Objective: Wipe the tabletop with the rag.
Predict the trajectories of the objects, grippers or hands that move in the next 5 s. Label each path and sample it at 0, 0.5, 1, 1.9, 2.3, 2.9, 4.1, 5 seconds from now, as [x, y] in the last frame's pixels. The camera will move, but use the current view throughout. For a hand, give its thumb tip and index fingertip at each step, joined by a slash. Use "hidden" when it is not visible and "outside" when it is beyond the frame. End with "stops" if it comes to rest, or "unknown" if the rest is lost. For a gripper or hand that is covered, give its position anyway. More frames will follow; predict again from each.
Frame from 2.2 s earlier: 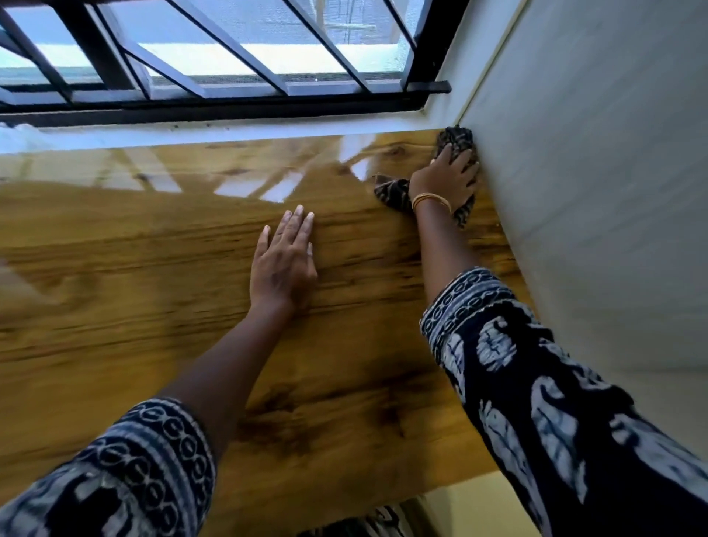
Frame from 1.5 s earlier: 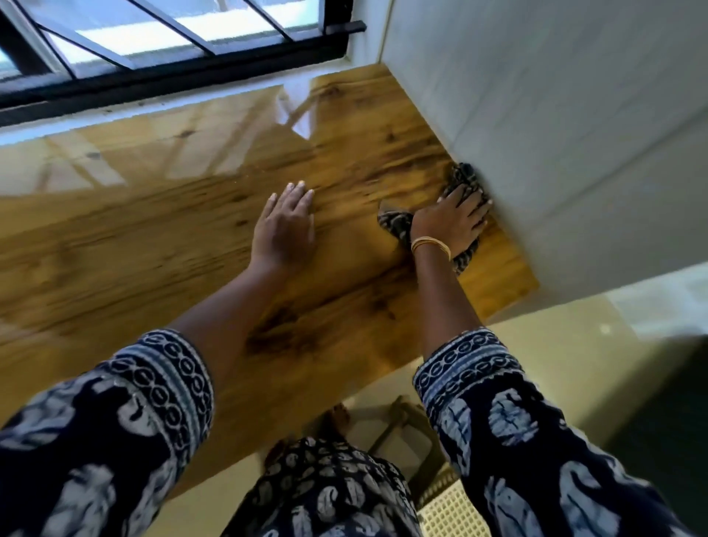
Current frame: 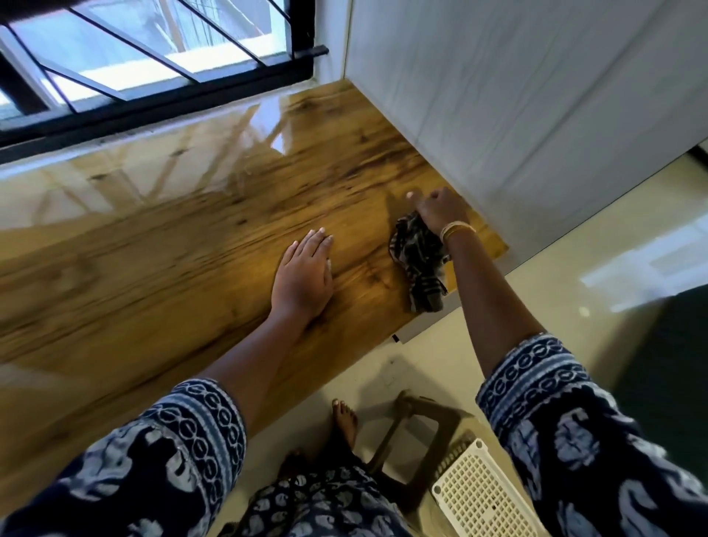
dark checkered rag: [418, 257] [365, 242] [469, 225] [328, 203] [314, 151] [363, 118] [258, 295] outside
left hand: [324, 260]/[325, 236] [322, 261]/[323, 235] [322, 260]/[324, 235] [321, 261]/[322, 239] [322, 259]/[324, 235] [320, 259]/[323, 236] outside/[100, 497] outside
right hand: [422, 192]/[441, 197] [345, 252]/[352, 212] [446, 228]/[474, 203] [342, 217]/[316, 196] [320, 170]/[306, 135] [365, 133]/[365, 105] [281, 310]/[256, 274] outside

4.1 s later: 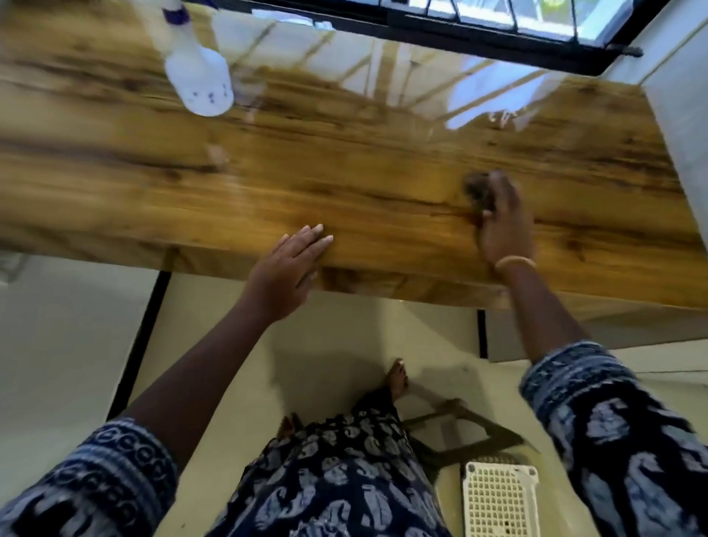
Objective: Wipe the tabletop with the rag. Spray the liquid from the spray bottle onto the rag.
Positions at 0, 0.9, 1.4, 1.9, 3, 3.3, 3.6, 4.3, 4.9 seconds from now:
dark checkered rag: [481, 194] [222, 188] [21, 171] outside [65, 130] [195, 96] [254, 59] [255, 68] [79, 192]
white spray bottle with blue trigger: [195, 64] [195, 64] [195, 64] [195, 64] [195, 64] [195, 64] [200, 60] [185, 82] outside
left hand: [312, 271]/[325, 239] [96, 268]/[83, 228] outside outside outside/[0, 129] [119, 56]/[126, 40] [193, 3]/outside [183, 7]/outside outside
right hand: [488, 216]/[493, 177] [209, 216]/[208, 173] [7, 209]/[0, 158] outside [75, 91]/[26, 84] [209, 55]/[175, 47] [266, 21]/[234, 17] [258, 23]/[237, 32] [30, 187]/[78, 157]

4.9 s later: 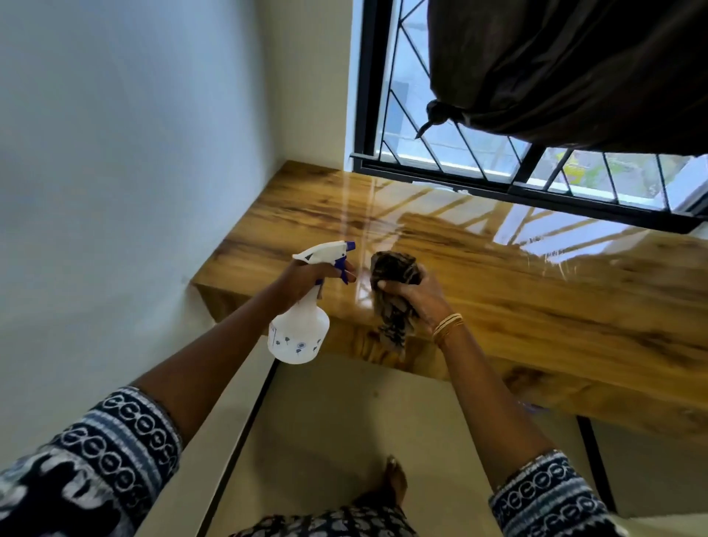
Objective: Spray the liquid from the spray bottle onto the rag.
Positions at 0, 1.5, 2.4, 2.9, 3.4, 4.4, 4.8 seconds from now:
dark checkered rag: [395, 292] [354, 442] [356, 400] [368, 336] [340, 360] [350, 337] [360, 330]
white spray bottle with blue trigger: [304, 312] [247, 412] [252, 400] [251, 393] [252, 402] [248, 395] [257, 389]
left hand: [332, 276]/[344, 268] [282, 363]/[295, 351] [282, 357]/[294, 344] [282, 346]/[294, 333] [289, 360]/[292, 340] [283, 352]/[286, 342] [292, 343]/[295, 347]
right hand: [379, 287]/[390, 271] [333, 406]/[329, 430] [372, 367]/[362, 333] [416, 277]/[375, 281] [378, 297]/[331, 301] [380, 274]/[334, 278] [386, 265]/[341, 274]

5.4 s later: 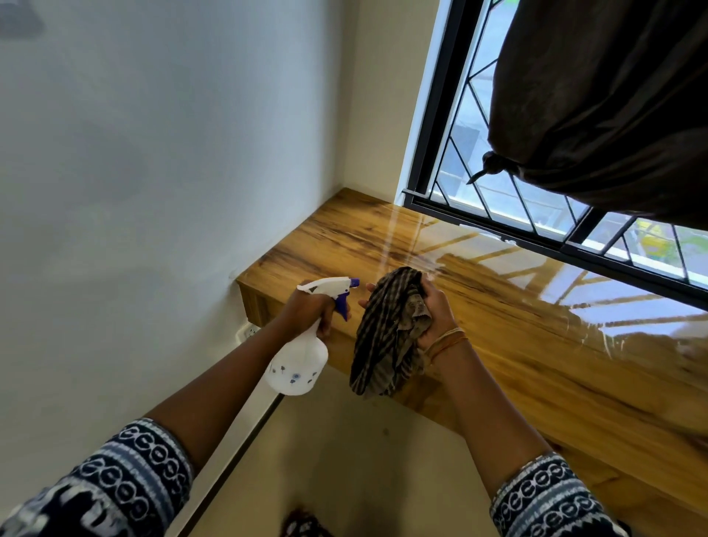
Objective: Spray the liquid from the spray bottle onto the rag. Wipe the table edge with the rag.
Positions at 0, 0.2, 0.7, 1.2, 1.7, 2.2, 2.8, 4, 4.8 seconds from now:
dark checkered rag: [391, 330] [388, 298] [382, 272] [384, 275] [382, 329] [346, 367] [313, 370] [337, 351] [332, 344]
white spray bottle with blue trigger: [303, 345] [316, 294] [332, 251] stops
left hand: [328, 309]/[335, 304] [334, 264]/[342, 258] [342, 231]/[354, 220] [347, 237]/[339, 230] [378, 302]/[387, 315] [359, 346]/[355, 345] [313, 357]/[318, 344] [294, 309]/[299, 295] [272, 329]/[248, 307]
right hand: [415, 270]/[372, 280] [412, 245]/[374, 254] [403, 227]/[372, 237] [414, 232]/[376, 242] [411, 272]/[373, 279] [384, 323]/[361, 343] [325, 343]/[325, 345] [325, 346]/[341, 344] [329, 340]/[332, 328]

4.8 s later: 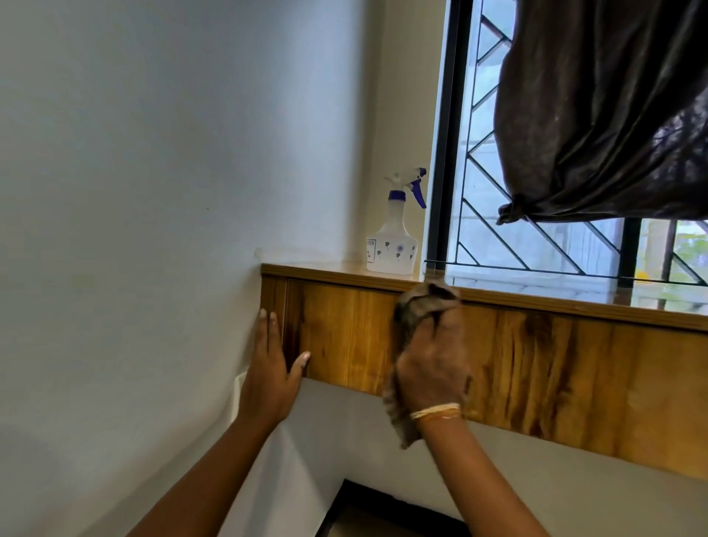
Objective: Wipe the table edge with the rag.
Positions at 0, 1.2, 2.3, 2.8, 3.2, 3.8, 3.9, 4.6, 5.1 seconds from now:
dark checkered rag: [418, 338] [287, 376] [296, 332] [560, 354] [405, 349] [544, 359] [483, 365] outside outside
left hand: [305, 353]/[269, 315] [276, 419]/[266, 375] [272, 402]/[264, 357] [349, 348]/[341, 292] [394, 329]/[386, 277] [483, 325]/[483, 284] [477, 323]/[480, 281] [558, 318]/[559, 294] [554, 307]/[553, 289]
right hand: [412, 330]/[417, 305] [286, 369]/[270, 353] [307, 313]/[296, 274] [519, 340]/[548, 321] [412, 328]/[418, 284] [538, 356]/[563, 332] [490, 354]/[507, 312] [646, 381]/outside outside

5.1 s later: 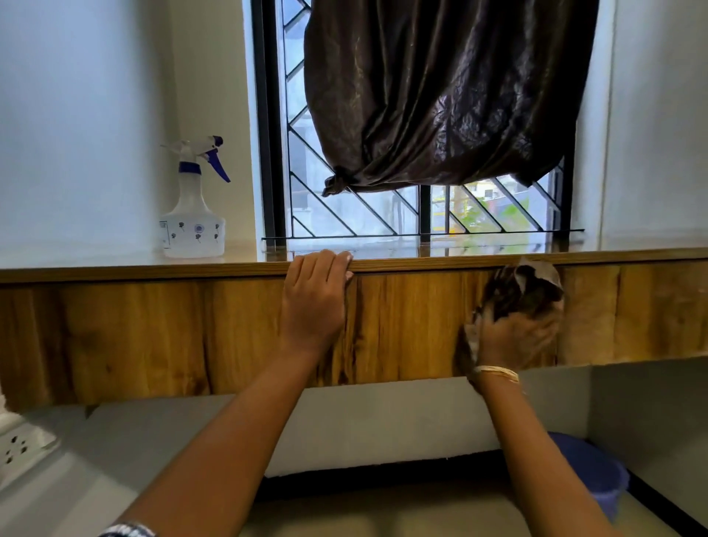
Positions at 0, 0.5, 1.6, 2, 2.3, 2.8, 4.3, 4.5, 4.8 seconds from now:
dark checkered rag: [514, 304] [397, 304] [611, 295] [652, 283] [595, 311] [658, 297] outside outside [699, 277]
left hand: [342, 268]/[342, 252] [341, 272]/[342, 255] [551, 254]/[540, 253] [568, 251]/[547, 252] [570, 250]/[550, 257] [631, 260]/[605, 248] [670, 264]/[636, 251] [670, 260]/[636, 252] [699, 256]/[654, 249]
right hand: [494, 290]/[548, 290] [407, 288]/[437, 255] [587, 289]/[640, 254] [630, 270]/[694, 242] [588, 299]/[609, 255] [659, 283]/[693, 257] outside outside [690, 297]/[702, 264]

